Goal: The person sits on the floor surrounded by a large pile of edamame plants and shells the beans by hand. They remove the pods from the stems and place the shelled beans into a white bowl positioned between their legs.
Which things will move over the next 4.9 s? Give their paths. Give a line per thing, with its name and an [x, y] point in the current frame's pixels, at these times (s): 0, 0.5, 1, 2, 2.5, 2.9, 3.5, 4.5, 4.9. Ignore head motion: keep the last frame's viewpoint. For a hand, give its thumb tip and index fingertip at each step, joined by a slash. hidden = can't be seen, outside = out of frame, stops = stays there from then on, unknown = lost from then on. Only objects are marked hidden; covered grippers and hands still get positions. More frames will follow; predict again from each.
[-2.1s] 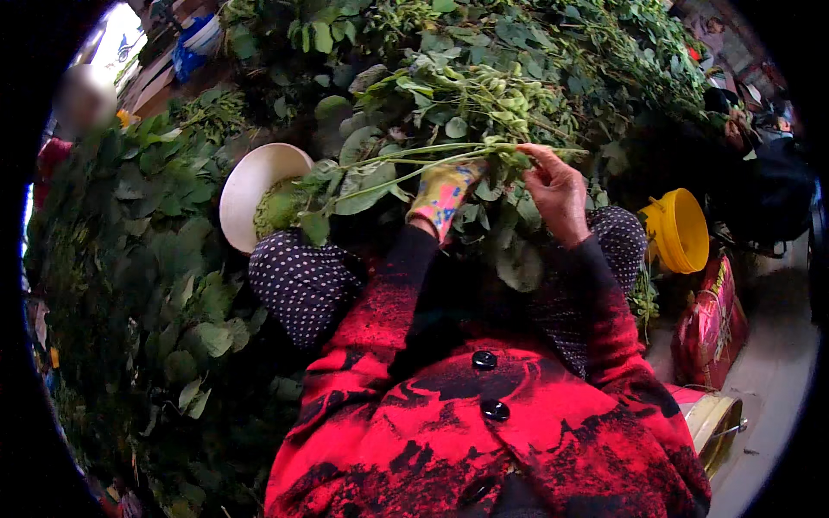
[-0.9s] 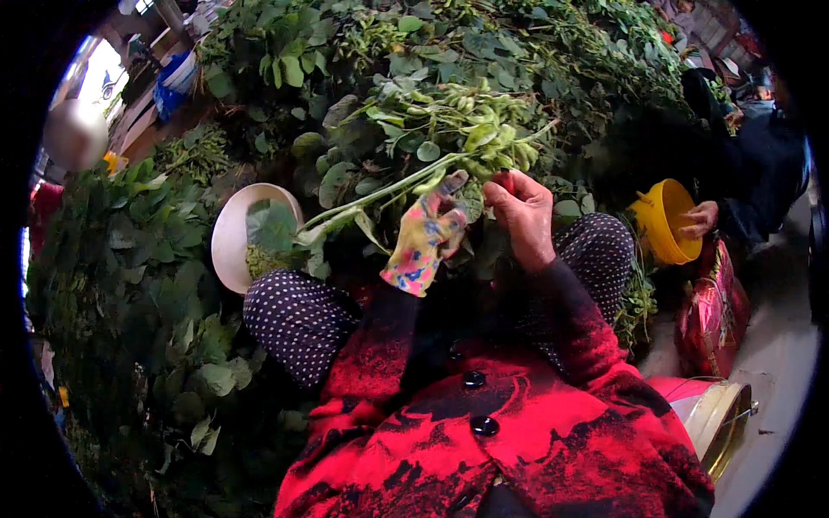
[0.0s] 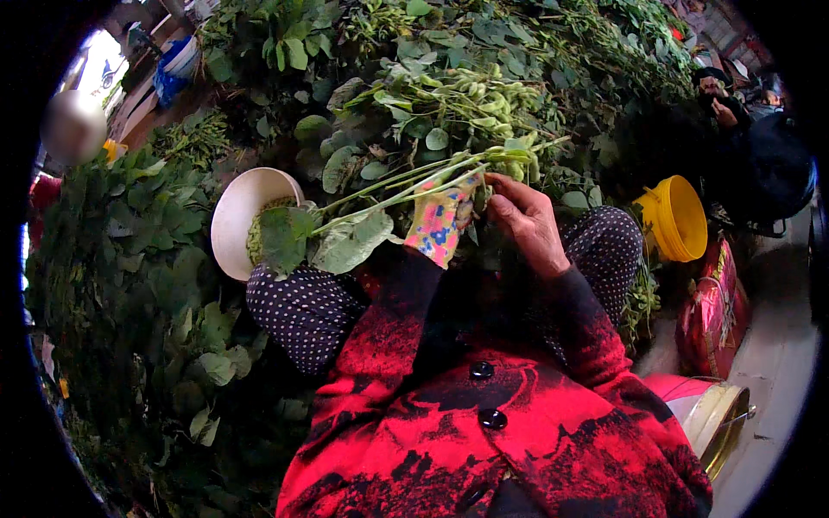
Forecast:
long-stemmed edamame stalk with pods and leaves: [440, 172] [454, 175] [448, 181] [422, 186] [440, 194] [446, 189] [436, 179] stops
left hand: [468, 192]/[473, 177] [485, 183]/[480, 175] [470, 194]/[475, 193] [453, 185]/[451, 185] [449, 202]/[450, 200] [459, 202]/[471, 200] [458, 181]/[446, 182] [448, 186]/[457, 189] [462, 186]/[455, 184]
right hand: [498, 199]/[488, 182] [495, 202]/[484, 187] [484, 204]/[474, 205] [471, 200]/[468, 191] [485, 210]/[483, 197] [482, 189]/[481, 187] [479, 224]/[479, 224] [472, 208]/[467, 217] [473, 205]/[464, 200]

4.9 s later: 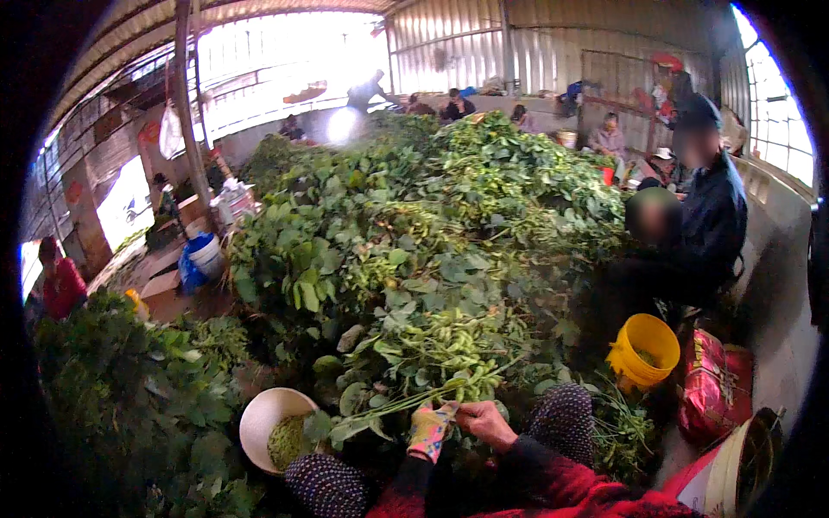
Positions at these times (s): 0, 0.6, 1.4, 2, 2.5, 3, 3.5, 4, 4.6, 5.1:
long-stemmed edamame stalk with pods and leaves: [425, 396] [425, 394] [416, 398] [415, 399] [419, 404] [416, 401] [418, 404] [418, 408] [413, 406] [574, 299]
left hand: [448, 403]/[443, 402] [435, 405]/[438, 404] [429, 400]/[435, 405] [430, 407]/[442, 402] [422, 409]/[440, 408] [424, 419]/[441, 414] [433, 420]/[441, 418] [415, 416]/[428, 419] [410, 412]/[432, 415] [405, 413]/[438, 405]
right hand: [456, 416]/[450, 414] [457, 413]/[451, 416] [453, 423]/[450, 414] [462, 409]/[463, 415] [464, 417]/[460, 416] [463, 415]/[458, 415] [462, 423]/[455, 418] [462, 414]/[454, 408] [467, 393]/[465, 380] [597, 338]/[603, 335]

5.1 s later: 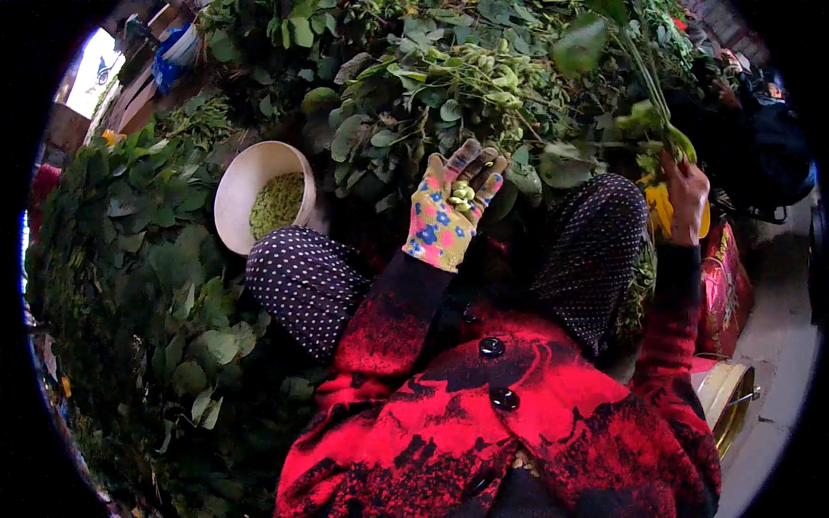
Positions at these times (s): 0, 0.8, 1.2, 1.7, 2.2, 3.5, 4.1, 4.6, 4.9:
branched leafy edamame stalk with pods: hidden hidden hidden hidden [454, 74] [441, 114] [440, 124] [437, 127] [428, 122]
handful of shelled green beans: [461, 196] [469, 204] [466, 206] [415, 189] hidden hidden hidden hidden hidden
left hand: [426, 152]/[473, 149] [445, 161]/[479, 156] [433, 166]/[472, 157] [394, 168]/[407, 147] [190, 148]/[192, 146] [487, 156]/[494, 157] [464, 149]/[473, 156] [449, 153]/[455, 156] [430, 139]/[446, 140]
right hand: [665, 154]/[669, 156] [681, 222]/[683, 212] [517, 202]/[501, 192] [552, 156]/[544, 151] [539, 93]/[534, 83] [510, 192]/[500, 181] [485, 186]/[477, 180] [493, 175]/[480, 170] [500, 150]/[493, 147]

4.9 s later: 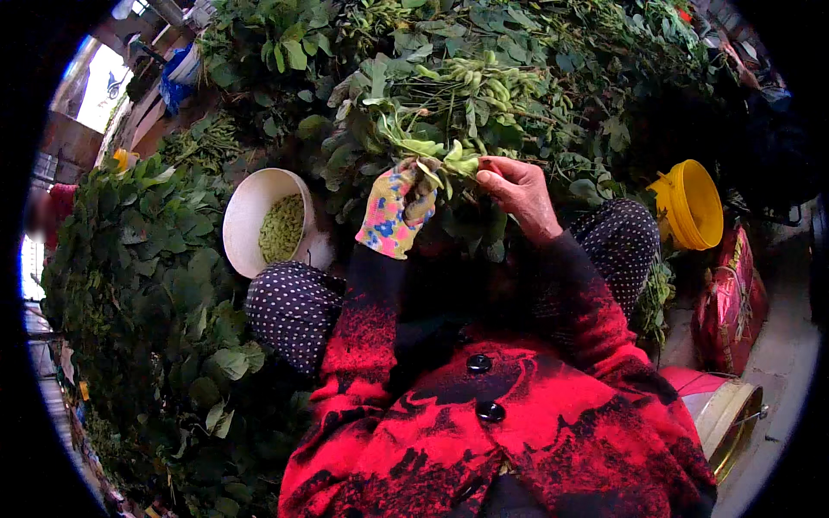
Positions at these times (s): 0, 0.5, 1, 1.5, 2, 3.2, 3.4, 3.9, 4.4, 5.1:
branched leafy edamame stalk with pods: [414, 146] [407, 144] [408, 171] [427, 139] [421, 156] [421, 142] [415, 150] [428, 154] [419, 164] [421, 168]
left hand: [411, 169]/[428, 168] [465, 214]/[478, 201] [479, 209]/[478, 197] [483, 162]/[485, 161] [480, 177]/[482, 179] [478, 181]/[479, 182] [464, 179]/[470, 173] [477, 195]/[484, 201] [464, 186]/[478, 182] [469, 178]/[473, 182]
right hand: [487, 173]/[482, 169] [499, 143]/[502, 133] [487, 207]/[488, 189] [505, 197]/[496, 191] [499, 211]/[487, 201] [497, 133]/[488, 128] [457, 148]/[466, 135] [476, 132]/[484, 122] [491, 212]/[493, 204] [491, 212]/[482, 196]

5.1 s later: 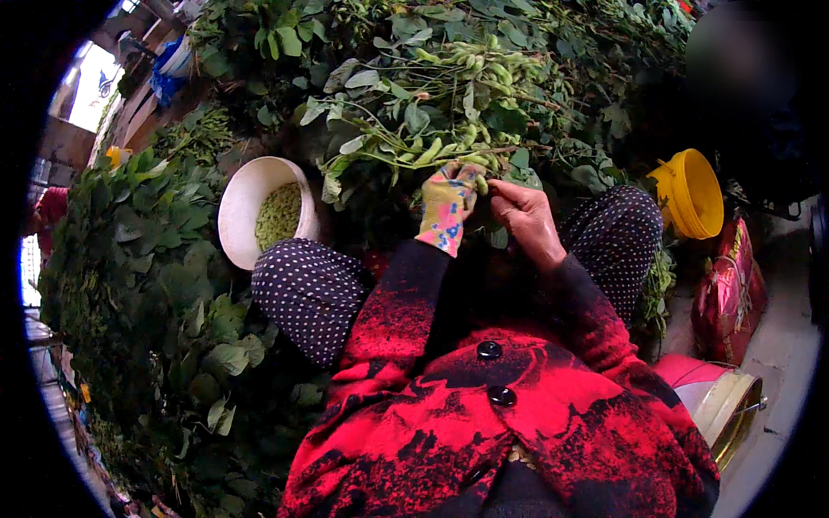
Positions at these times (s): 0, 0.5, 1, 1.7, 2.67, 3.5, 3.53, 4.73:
branched leafy edamame stalk with pods: [421, 155] [422, 154] [411, 164] [409, 170] [408, 158] [401, 166] [402, 164] [381, 101]
left hand: [470, 165]/[475, 169] [484, 171]/[486, 167] [463, 173]/[470, 178] [453, 174]/[462, 173] [422, 181]/[439, 178] [426, 184]/[448, 183] [422, 183]/[448, 183] [394, 99]/[422, 99]
right hand: [493, 199]/[485, 183] [505, 197]/[495, 185] [482, 203]/[488, 206] [464, 187]/[474, 197] [450, 197]/[455, 197] [465, 173]/[473, 178] [466, 171]/[472, 177] [498, 138]/[503, 158]

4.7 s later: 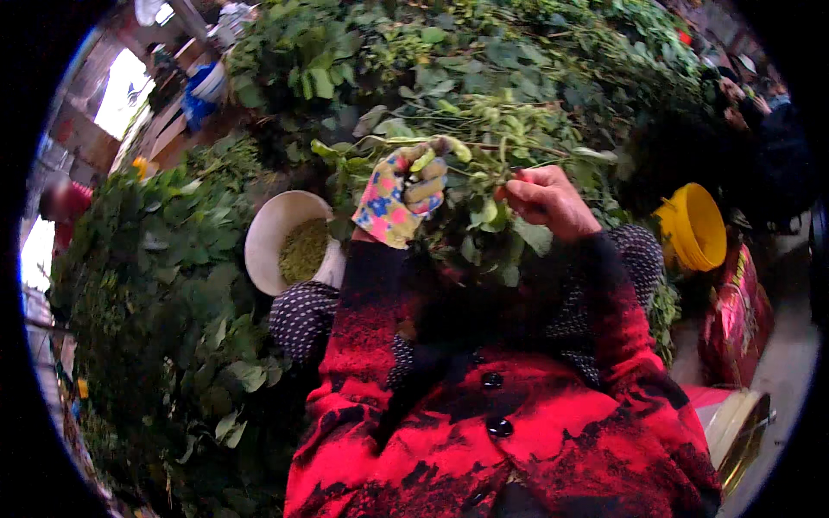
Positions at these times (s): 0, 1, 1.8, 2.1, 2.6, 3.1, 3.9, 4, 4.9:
branched leafy edamame stalk with pods: [414, 145] [420, 153] [407, 159] [409, 163] [402, 165] stops
left hand: [426, 144]/[450, 145] [427, 137]/[445, 143] [406, 176]/[424, 181] [414, 191]/[436, 197] [448, 190]/[461, 191] [476, 179]/[482, 178] [475, 181]/[482, 184] [476, 180]/[482, 187] [470, 185]/[476, 179]
right hand: [515, 183]/[519, 201] [501, 187]/[494, 183] [487, 178]/[489, 174] [494, 175]/[495, 179] [501, 174]/[502, 183] [500, 195]/[494, 194] [496, 205]/[491, 212] [495, 204]/[488, 208] [487, 193]/[489, 192]

